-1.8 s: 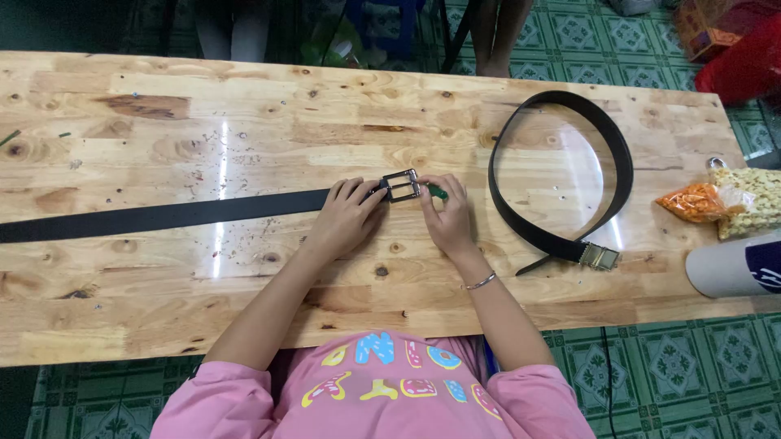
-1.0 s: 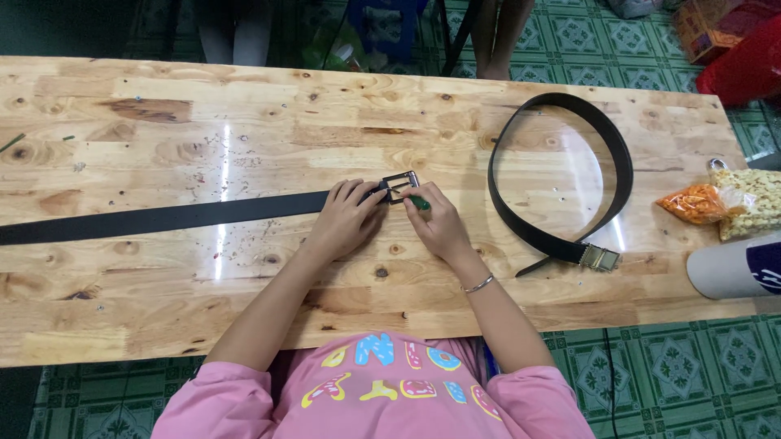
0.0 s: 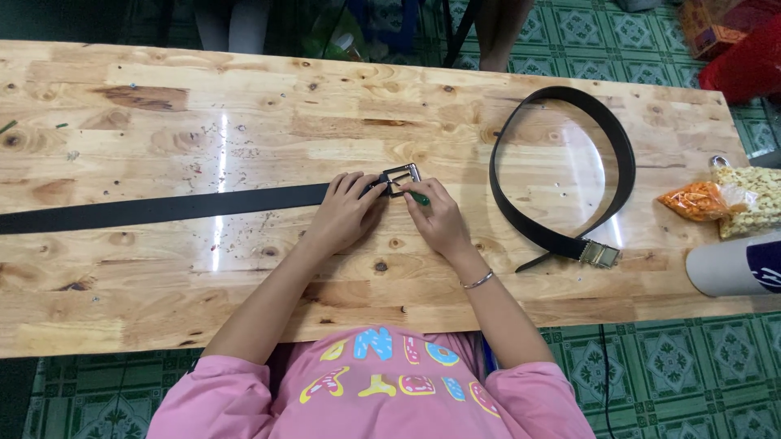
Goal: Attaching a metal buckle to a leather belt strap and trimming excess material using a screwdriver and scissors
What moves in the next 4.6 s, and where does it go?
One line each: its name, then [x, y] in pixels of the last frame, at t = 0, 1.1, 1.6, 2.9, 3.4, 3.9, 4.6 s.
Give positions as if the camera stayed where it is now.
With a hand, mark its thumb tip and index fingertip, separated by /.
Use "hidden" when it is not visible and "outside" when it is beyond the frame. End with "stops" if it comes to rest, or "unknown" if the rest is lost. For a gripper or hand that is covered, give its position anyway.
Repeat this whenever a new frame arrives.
long black leather belt strap: [183, 207] [207, 204] [206, 203] [202, 205] stops
green-handled screwdriver: [415, 195] [433, 180] [442, 176] [448, 176] stops
left hand: [377, 210]/[383, 188] [374, 209]/[384, 187] [378, 205]/[387, 185] [398, 181]/[385, 173] stops
right hand: [406, 196]/[401, 190] [426, 179]/[419, 177] [434, 173]/[426, 170] [442, 171]/[435, 171] [441, 172]/[433, 172] [443, 170]/[437, 170] [446, 171]/[439, 171]

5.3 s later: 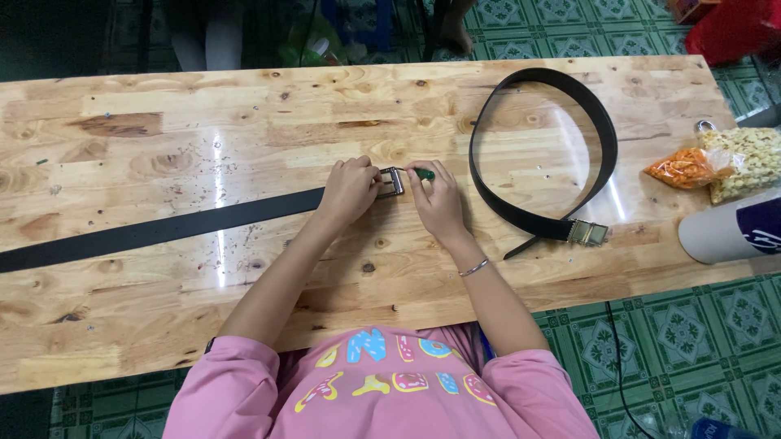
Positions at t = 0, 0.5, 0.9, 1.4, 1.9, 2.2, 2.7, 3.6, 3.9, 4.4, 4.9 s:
long black leather belt strap: [183, 226] [183, 227] [183, 226] [182, 226] [180, 226] [180, 227] [180, 227] [176, 228] [174, 228] [171, 227] [166, 230]
left hand: [378, 187]/[374, 184] [379, 185]/[375, 184] [381, 184]/[374, 183] [383, 184]/[374, 182] [385, 184]/[376, 182] [383, 184]/[377, 184] [384, 183]/[377, 184] [393, 198]/[383, 179] [393, 198]/[383, 178] [392, 202]/[381, 169] [364, 203]/[357, 173]

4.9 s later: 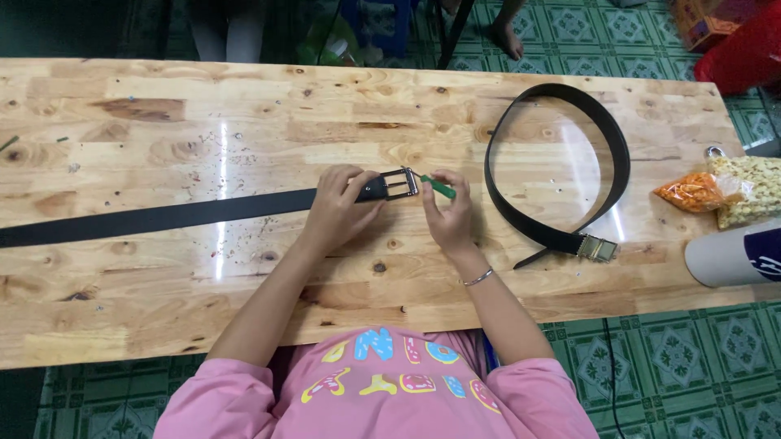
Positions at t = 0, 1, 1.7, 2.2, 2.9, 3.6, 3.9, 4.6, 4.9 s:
metal pin buckle: [395, 184] [392, 182] [391, 182] [392, 179] [368, 190] stops
green-handled screwdriver: [434, 184] [405, 201] [396, 208] [389, 204] [365, 164] [370, 163] [367, 162] [353, 155] [352, 160]
left hand: [382, 203]/[379, 173] [371, 201]/[361, 182] [369, 202]/[360, 183] [370, 204]/[361, 181] [371, 203]/[361, 183] [370, 201]/[362, 181] [370, 202]/[360, 181] [337, 199]/[342, 189] [331, 185]/[331, 173]
right hand: [426, 183]/[433, 174] [398, 203]/[394, 198] [383, 204]/[384, 197] [376, 195]/[374, 189] [360, 175]/[356, 162] [366, 170]/[356, 162] [354, 156]/[349, 149] [347, 162]/[334, 144] [342, 162]/[342, 157]

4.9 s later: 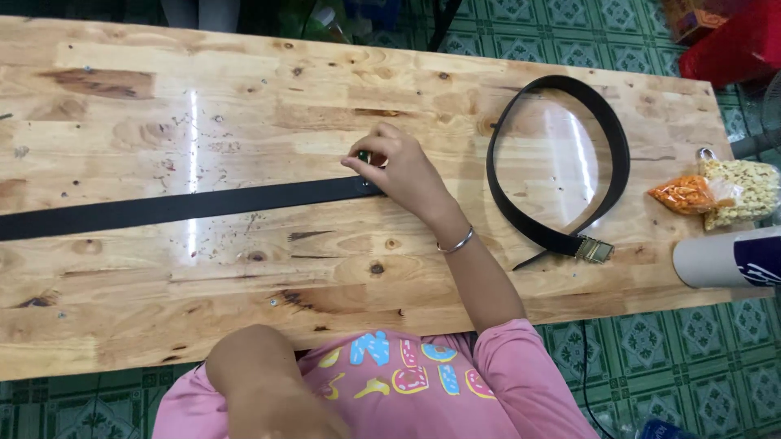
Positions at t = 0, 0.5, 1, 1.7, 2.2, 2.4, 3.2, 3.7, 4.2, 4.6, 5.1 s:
metal pin buckle: [370, 185] [370, 185] [370, 185] [370, 185] [385, 190] [386, 191] [388, 190] [388, 192] [380, 192] [388, 192] [390, 192]
green-handled screwdriver: [362, 160] [375, 157] [375, 160] [376, 170] [378, 167] [381, 166] [376, 160] [376, 165] [372, 158] [375, 162] [377, 165]
left hand: [338, 188]/[339, 175] [330, 179]/[325, 161] [361, 163]/[356, 137] [317, 166]/[317, 168] [357, 187]/[340, 177] [361, 190]/[339, 187] [366, 193]/[337, 186] [367, 191]/[338, 185] [296, 158]/[313, 133] [357, 182]/[347, 178] [366, 189]/[351, 181]
right hand: [351, 163]/[351, 156] [367, 158]/[358, 145] [381, 160]/[366, 147] [368, 165]/[366, 153] [376, 159]/[372, 150] [385, 165]/[370, 151] [363, 164]/[367, 143] [377, 158]/[365, 140] [363, 162]/[364, 140] [373, 165]/[372, 144] [377, 156]/[371, 144]

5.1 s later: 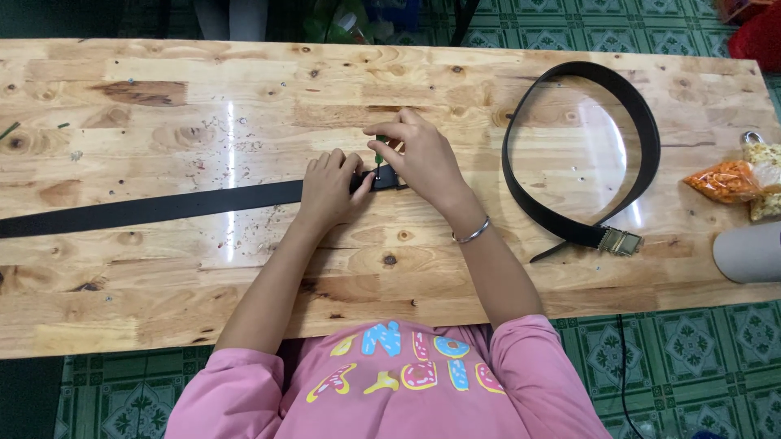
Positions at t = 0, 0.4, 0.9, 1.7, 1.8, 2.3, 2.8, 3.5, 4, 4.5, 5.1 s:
green-handled screwdriver: [378, 154] [373, 149] [375, 150] [378, 151] [383, 147] [381, 151] [400, 241] [425, 216] [417, 219] [394, 161] [409, 163]
left hand: [371, 179]/[356, 172] [363, 175]/[354, 173] [363, 176]/[352, 174] [373, 175]/[354, 177] [372, 178]/[355, 178] [371, 179]/[366, 168] [379, 183]/[376, 176] [378, 180]/[370, 177] [346, 160]/[345, 159] [374, 197]/[367, 165] [374, 186]/[363, 165]
right hand: [374, 144]/[369, 133] [375, 158]/[361, 141] [368, 156]/[364, 145] [379, 150]/[362, 138] [374, 149]/[365, 136] [385, 146]/[366, 131] [380, 161]/[373, 157] [421, 204]/[425, 204] [400, 204]/[410, 200] [389, 198]/[382, 165] [404, 187]/[398, 164]

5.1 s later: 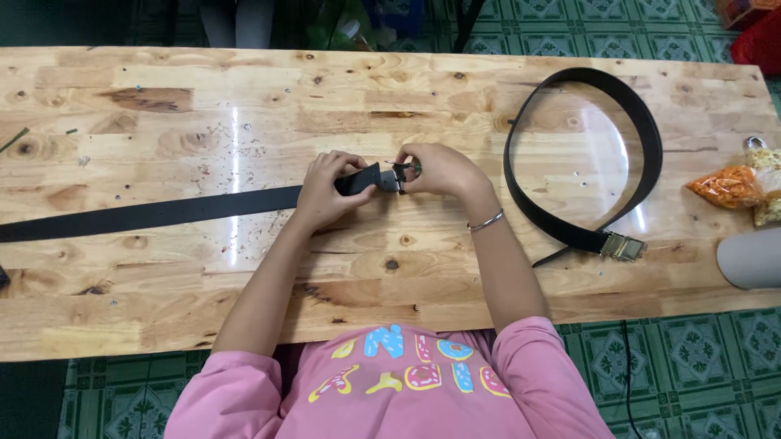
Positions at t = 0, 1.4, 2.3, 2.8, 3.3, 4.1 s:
metal pin buckle: [395, 178] [410, 165] [399, 183] [397, 180] [390, 181] [386, 184]
green-handled screwdriver: [411, 167] [436, 153] [407, 167] [407, 165] [401, 171] [398, 168]
left hand: [376, 190]/[366, 169] [369, 181]/[381, 172] [390, 186]/[393, 174] [386, 181]/[388, 171] [389, 183]/[384, 177] [373, 170]/[371, 165]
right hand: [406, 191]/[400, 168] [424, 175]/[415, 151] [404, 180]/[381, 171] [402, 177]/[386, 154] [395, 181]/[376, 153] [390, 176]/[382, 148]

